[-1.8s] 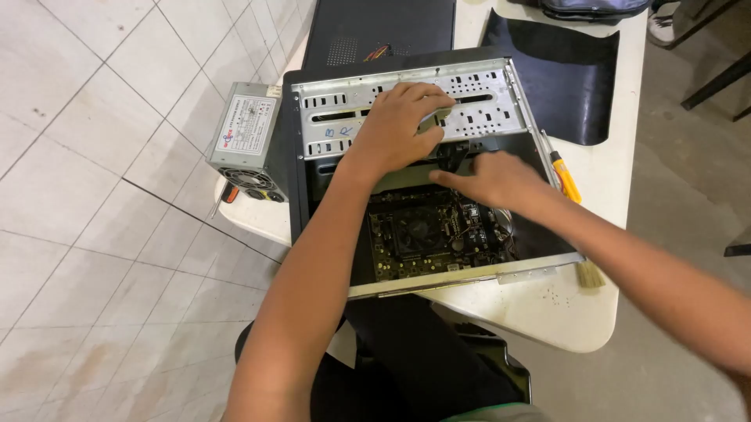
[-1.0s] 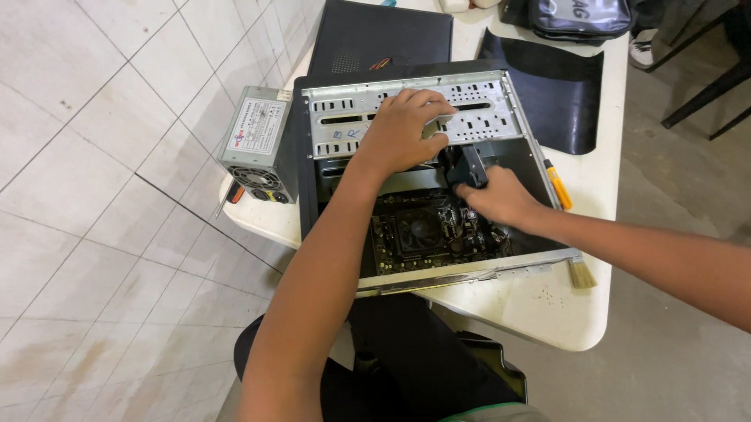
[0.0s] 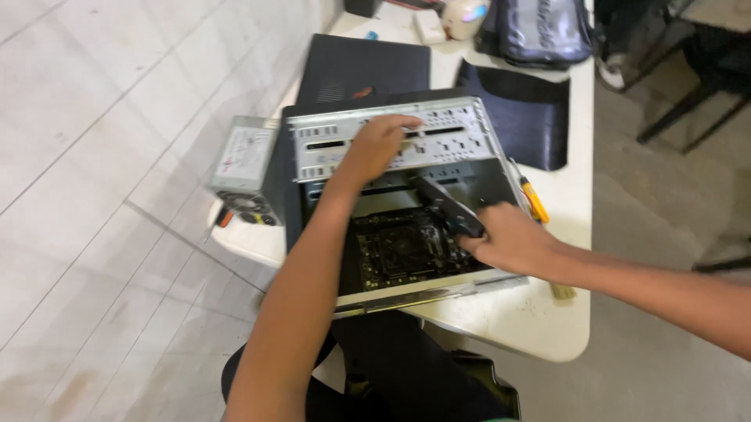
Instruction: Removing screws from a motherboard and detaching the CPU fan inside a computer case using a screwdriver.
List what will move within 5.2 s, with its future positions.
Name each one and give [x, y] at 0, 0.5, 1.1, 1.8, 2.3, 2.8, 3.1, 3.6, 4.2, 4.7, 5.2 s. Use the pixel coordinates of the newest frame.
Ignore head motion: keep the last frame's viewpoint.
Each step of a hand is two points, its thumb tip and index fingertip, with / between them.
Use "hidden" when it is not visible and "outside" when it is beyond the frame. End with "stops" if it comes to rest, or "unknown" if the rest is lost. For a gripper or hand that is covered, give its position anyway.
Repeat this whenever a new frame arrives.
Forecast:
hard disk drive: [448, 209] [581, 57] [527, 108] [582, 190] [570, 201] [549, 202] stops
left hand: [395, 134]/[423, 123] [384, 128]/[408, 106] [402, 132]/[414, 114] [402, 134]/[418, 121] [402, 136]/[416, 121] [403, 137]/[417, 121] [403, 138]/[417, 121] [405, 137]/[418, 122] [406, 138]/[417, 122] [404, 124]/[413, 118] [441, 163]/[423, 118]
right hand: [465, 248]/[488, 253] [560, 116]/[563, 124] [531, 137]/[545, 137] [606, 231]/[610, 189] [592, 239]/[589, 202] [576, 236]/[565, 201] [582, 235]/[567, 205] [552, 191]/[548, 187] [592, 212]/[608, 196] [520, 290]/[533, 297] [525, 294]/[525, 289]

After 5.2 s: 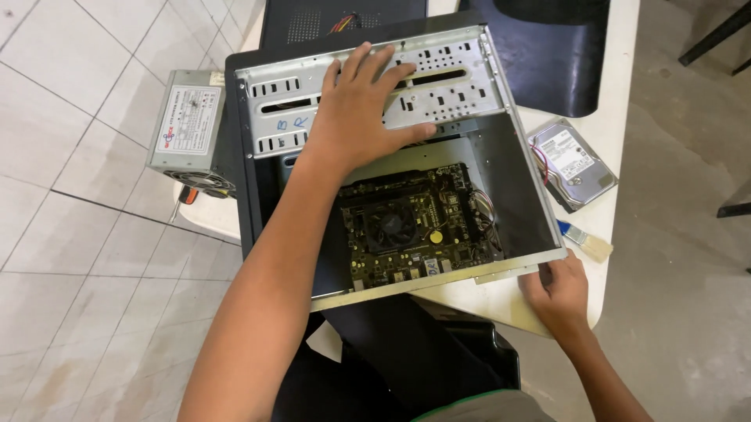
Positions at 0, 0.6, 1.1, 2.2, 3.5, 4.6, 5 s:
left hand: [434, 128]/[413, 64] [468, 199]/[421, 188] [439, 182]/[427, 189] [390, 237]/[406, 177] [397, 169]/[378, 171] [432, 193]/[410, 184] [419, 192]/[432, 172]
right hand: [531, 272]/[532, 265] [533, 265]/[537, 267] [531, 264]/[536, 263] [520, 263]/[532, 252] [549, 270]/[554, 254] [556, 238]/[566, 225] [553, 230]/[558, 217]

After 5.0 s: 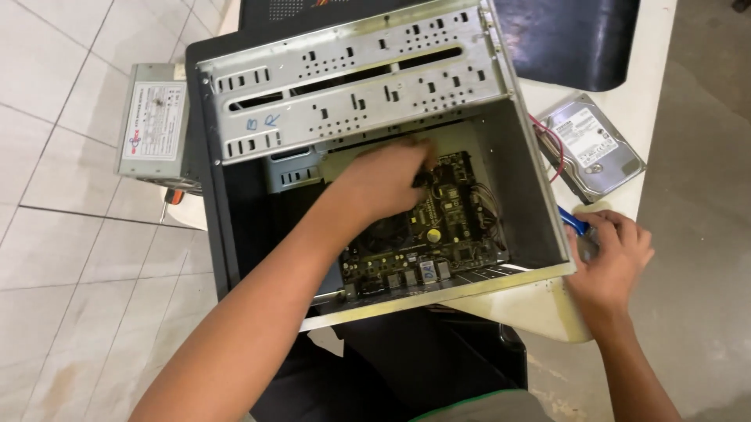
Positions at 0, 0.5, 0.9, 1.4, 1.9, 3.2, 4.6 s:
open computer case: [375, 158] [366, 162] [361, 167] [372, 160] stops
RAM stick: hidden hidden hidden hidden hidden [373, 185] [358, 193]
left hand: [416, 194]/[431, 170] [441, 186]/[444, 184] [454, 169]/[428, 201] [380, 185]/[389, 178] [347, 183]/[339, 185] [316, 208]/[309, 201] [311, 202]/[309, 181]
right hand: [571, 229]/[577, 214] [563, 239]/[574, 217] [564, 239]/[574, 218] [561, 239]/[574, 216] [566, 213]/[567, 195] [427, 187]/[435, 178] [378, 198]/[380, 192]

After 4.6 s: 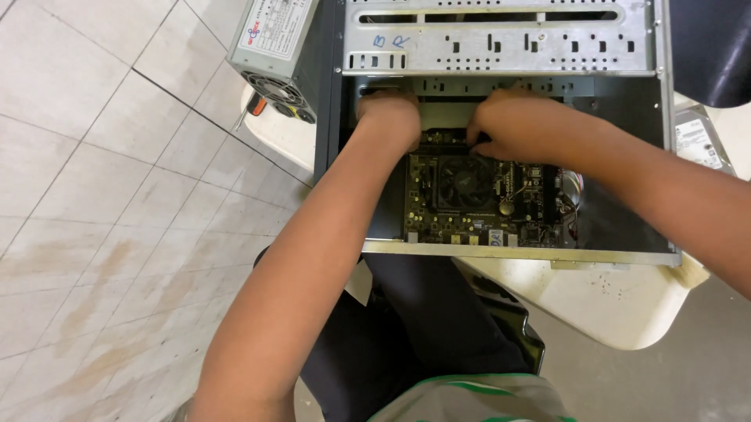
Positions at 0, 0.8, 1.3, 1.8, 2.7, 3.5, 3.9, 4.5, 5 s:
open computer case: [499, 105] [499, 105] [499, 105] [481, 106] [487, 109] [469, 119] [474, 113] [490, 111] [489, 104]
RAM stick: [448, 143] [452, 140] [491, 130] [585, 51] outside outside stops
yellow-handled screwdriver: hidden hidden hidden hidden hidden hidden [647, 131] outside [663, 185]
left hand: [396, 142]/[395, 122] [401, 147]/[392, 134] [399, 141]/[392, 148] [398, 142]/[393, 138] [397, 142]/[390, 147] [415, 130]/[406, 121] [419, 135]/[401, 121] [446, 109]/[435, 118] [573, 157]/[519, 168]
right hand: [475, 150]/[474, 146] [484, 140]/[490, 139] [547, 129]/[541, 114] unknown

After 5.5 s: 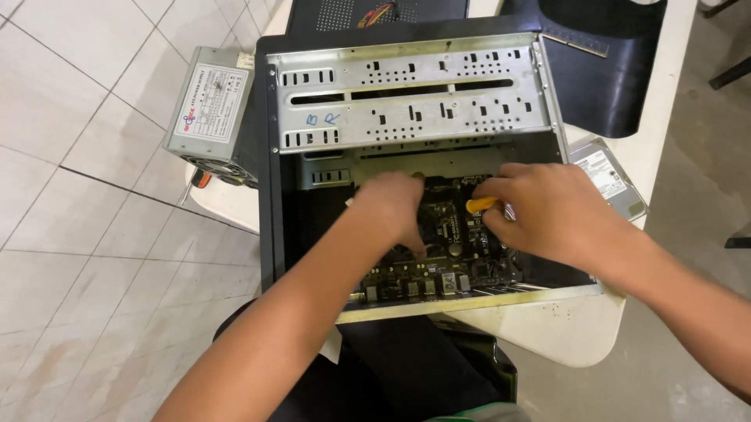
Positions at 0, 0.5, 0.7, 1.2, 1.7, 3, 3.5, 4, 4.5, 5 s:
yellow-handled screwdriver: [482, 205] [479, 205] [477, 206] [476, 205] [463, 209] [455, 198] [477, 182] [474, 187] stops
left hand: [419, 252]/[404, 212] [417, 268]/[408, 211] [418, 269]/[405, 215] [414, 269]/[440, 203] [413, 268]/[444, 205] [423, 265]/[440, 204] [424, 268]/[437, 208] [422, 268]/[441, 202] stops
right hand: [496, 210]/[489, 204] [487, 207]/[482, 198] [482, 208]/[480, 198] [481, 206]/[478, 197] [469, 211]/[492, 215] [455, 205]/[461, 187] [465, 196]/[469, 160] [466, 192]/[443, 144] [461, 183]/[459, 153] [465, 181]/[470, 159]

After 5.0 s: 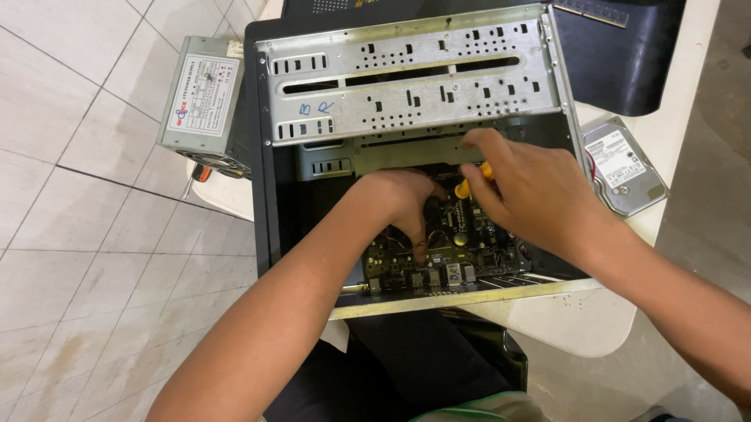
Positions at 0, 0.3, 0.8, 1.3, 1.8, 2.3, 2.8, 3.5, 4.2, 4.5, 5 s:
yellow-handled screwdriver: [473, 181] [471, 175] [476, 178] [473, 178] [478, 179] [480, 191] [487, 193] [497, 213] [488, 214] stops
left hand: [423, 262]/[444, 193] [422, 262]/[442, 193] [422, 262]/[442, 192] [422, 262]/[441, 192] [418, 263]/[441, 193] [418, 262]/[445, 196] [419, 257]/[442, 194] [421, 261]/[431, 203] [422, 261]/[429, 204] [422, 261]/[432, 202] [422, 261]/[426, 207]
right hand: [466, 171]/[472, 146] [467, 181]/[465, 155] [461, 172]/[471, 146] [463, 188]/[460, 155] [460, 188]/[465, 149] [474, 198]/[476, 172] [485, 205]/[475, 169] [489, 218]/[491, 212] [480, 221]/[484, 210] [479, 216]/[488, 203] [475, 214]/[488, 200]

